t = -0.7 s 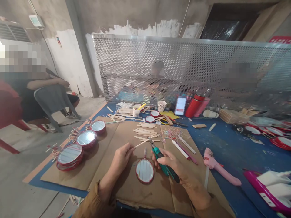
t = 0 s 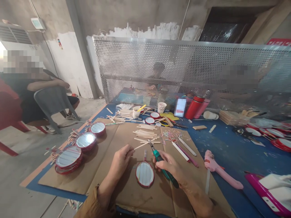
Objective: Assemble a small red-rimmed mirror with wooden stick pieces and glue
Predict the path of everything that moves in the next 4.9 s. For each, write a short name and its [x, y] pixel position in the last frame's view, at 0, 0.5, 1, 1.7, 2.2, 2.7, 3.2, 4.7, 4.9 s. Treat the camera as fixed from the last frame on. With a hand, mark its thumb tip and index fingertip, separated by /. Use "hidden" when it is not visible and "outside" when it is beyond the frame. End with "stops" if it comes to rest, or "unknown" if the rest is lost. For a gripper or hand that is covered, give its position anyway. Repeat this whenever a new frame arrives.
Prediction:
green-handled cutting pliers: [160, 160] [160, 159] [159, 159] [158, 158] [158, 159] [158, 158] [167, 148] [176, 155] [176, 155]
long thin wooden stick: [141, 145] [141, 146] [141, 146] [140, 146] [140, 146] [140, 147] [134, 143] [135, 137] [133, 137]
left hand: [132, 151]/[133, 155] [133, 150]/[131, 155] [133, 151]/[131, 156] [133, 151]/[131, 157] [132, 151]/[131, 156] [133, 151]/[132, 156] [127, 148]/[129, 150] [134, 145]/[135, 141] [135, 147]/[135, 149]
right hand: [157, 162]/[153, 157] [157, 163]/[153, 160] [157, 163]/[156, 164] [156, 161]/[152, 157] [155, 162]/[155, 163] [157, 159]/[152, 158] [167, 153]/[169, 146] [152, 138]/[150, 140] [144, 148]/[141, 150]

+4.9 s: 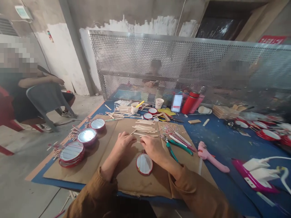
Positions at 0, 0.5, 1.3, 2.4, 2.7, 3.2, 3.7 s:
pink hot glue gun: [208, 156] [208, 156] [210, 155] [152, 153] stops
right hand: [143, 141]/[141, 143] [143, 145]/[140, 146] [209, 158]/[210, 158] [151, 156]/[149, 157] [150, 156]/[148, 156] [151, 156]/[150, 158] [151, 157]/[148, 154]

